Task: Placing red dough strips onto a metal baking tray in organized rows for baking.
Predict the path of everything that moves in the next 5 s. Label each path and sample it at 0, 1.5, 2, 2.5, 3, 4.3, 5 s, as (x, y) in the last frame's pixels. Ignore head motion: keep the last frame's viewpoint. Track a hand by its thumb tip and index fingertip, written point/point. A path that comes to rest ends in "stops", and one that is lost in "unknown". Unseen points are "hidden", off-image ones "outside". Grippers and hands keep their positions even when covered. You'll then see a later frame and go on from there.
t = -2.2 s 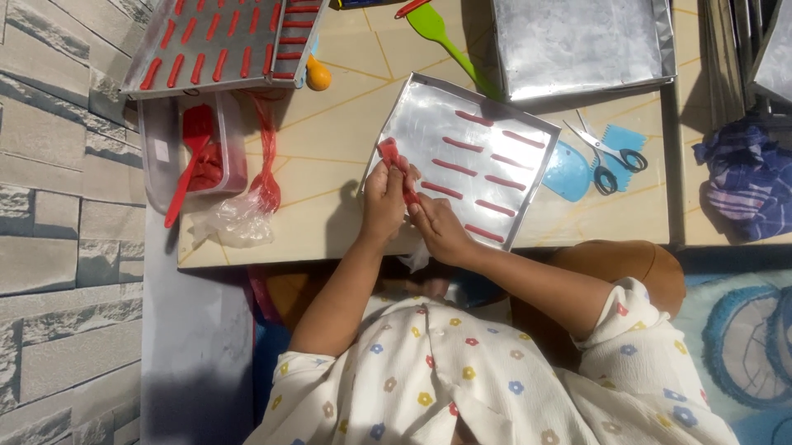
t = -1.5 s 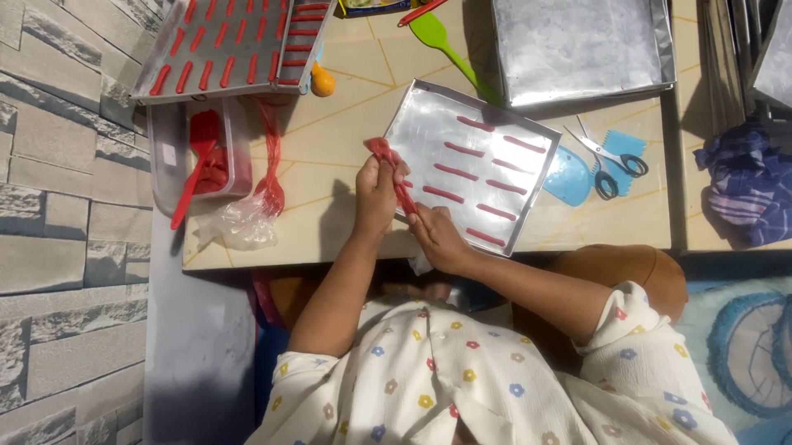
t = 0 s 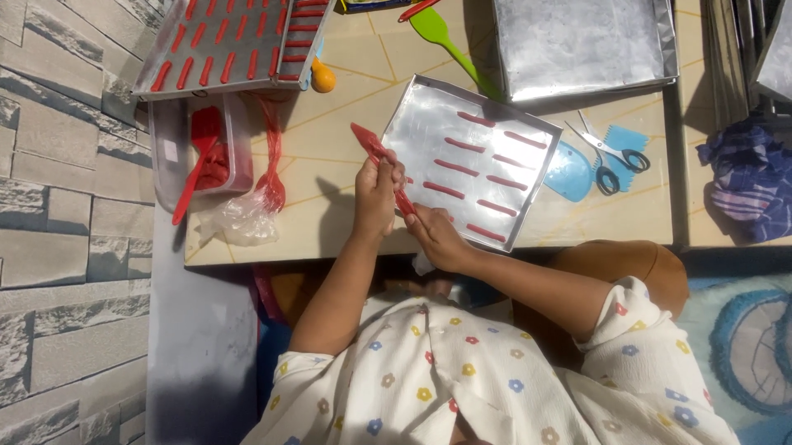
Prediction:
piping bag of red dough: (397, 188) (416, 187) (454, 181) (450, 194) (424, 192) (430, 198) (440, 202)
left hand: (389, 160)/(397, 160) (422, 184)/(427, 197) (456, 225)/(455, 206) (430, 243)/(427, 207) (409, 229)/(405, 215) (422, 228)/(420, 222) (429, 232)/(427, 226)
right hand: (407, 214)/(407, 229) (435, 178)/(424, 167) (466, 153)/(451, 163) (433, 151)/(435, 156) (415, 153)/(422, 153) (423, 168)/(423, 158) (433, 176)/(436, 161)

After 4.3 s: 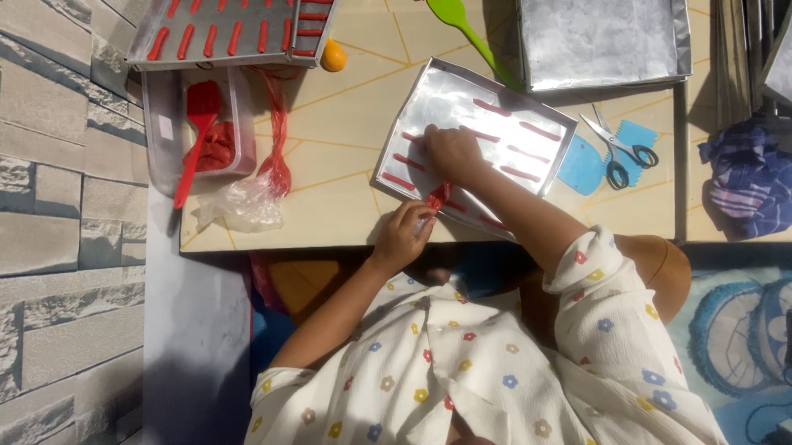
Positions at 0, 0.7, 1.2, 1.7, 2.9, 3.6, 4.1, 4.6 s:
piping bag of red dough: (443, 188) (452, 192) (457, 195) (467, 178) (468, 164) (460, 165) (468, 170) (477, 175)
left hand: (436, 219)/(434, 213) (443, 223)/(442, 217) (448, 225)/(447, 218) (453, 227)/(450, 214) (463, 212)/(452, 184) (454, 205)/(448, 177) (462, 207)/(456, 179) (471, 211)/(466, 183)
right hand: (434, 157)/(435, 146) (443, 165)/(448, 150) (451, 168)/(455, 154) (455, 140)/(465, 133) (432, 104)/(446, 110) (424, 118)/(435, 119) (435, 122)/(445, 123) (456, 144)/(455, 130)

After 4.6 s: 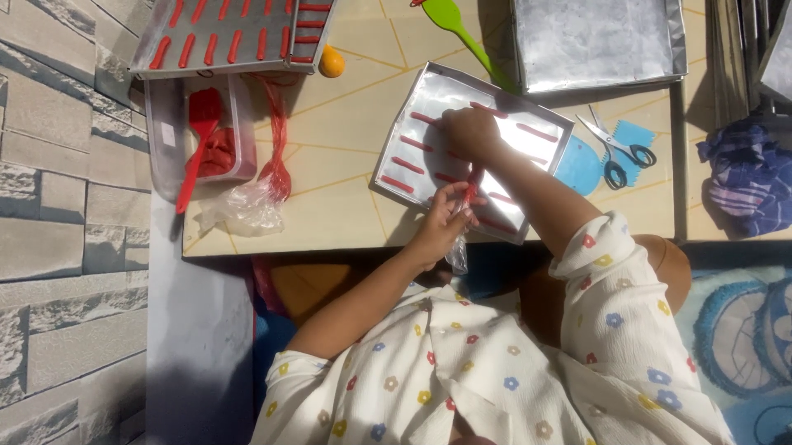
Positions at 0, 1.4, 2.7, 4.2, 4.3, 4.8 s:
piping bag of red dough: (475, 177) (478, 186) (484, 179) (497, 167) (491, 163) (469, 149)
left hand: (469, 211)/(464, 185) (478, 238)/(478, 229) (477, 213)/(482, 232) (489, 208)/(491, 192) (486, 200)/(489, 184) (470, 172)/(475, 172)
right hand: (454, 146)/(453, 132) (477, 166)/(465, 139) (492, 139)/(494, 143) (484, 99)/(478, 108) (470, 105)/(475, 107) (446, 102)/(451, 94)

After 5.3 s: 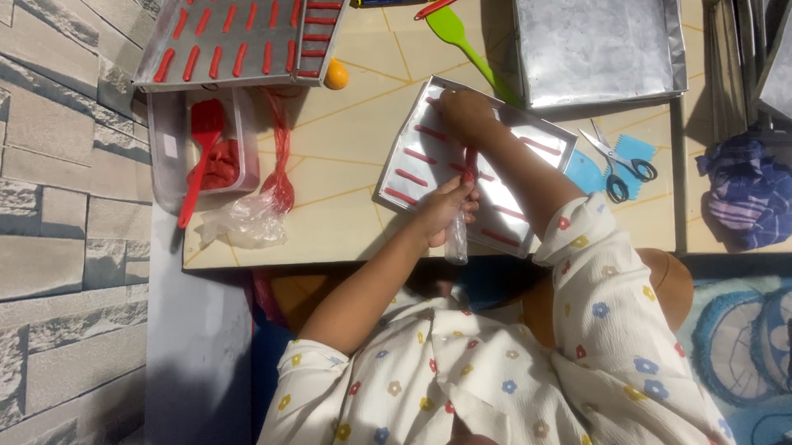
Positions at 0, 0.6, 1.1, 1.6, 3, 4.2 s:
piping bag of red dough: (470, 161) (478, 165) (483, 169) (486, 170) (595, 130) (593, 137)
left hand: (472, 181)/(475, 182) (481, 183)/(483, 186) (488, 191)/(490, 191) (493, 194)/(494, 195) (444, 292)/(456, 305) outside
right hand: (442, 113)/(448, 108) (450, 126)/(456, 114) (463, 128)/(464, 115) (461, 135)/(466, 119) (620, 85)/(606, 99) (611, 93)/(595, 106)

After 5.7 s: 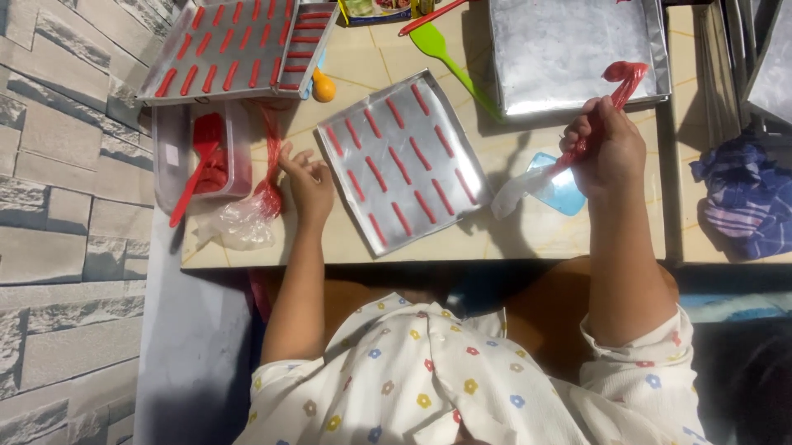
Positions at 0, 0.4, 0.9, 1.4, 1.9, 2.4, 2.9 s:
piping bag of red dough: (584, 140) (579, 140) (577, 144) (576, 144) (575, 147) (600, 143) (591, 145)
metal baking tray with red dough strips: (400, 162) (400, 162) (400, 162) (403, 168) (390, 182) (223, 49) (221, 28)
left hand: (324, 167)/(290, 146) (339, 181)/(333, 182) (340, 184)/(337, 187) (346, 195)/(342, 196) (310, 213)/(294, 210) (182, 109)/(168, 121) (200, 60)/(189, 70)
right hand: (608, 101)/(585, 106) (601, 103)/(580, 108) (595, 99)/(579, 113) (595, 98)/(583, 112) (597, 98)/(585, 112) (637, 90)/(625, 98) (616, 93)/(608, 105)

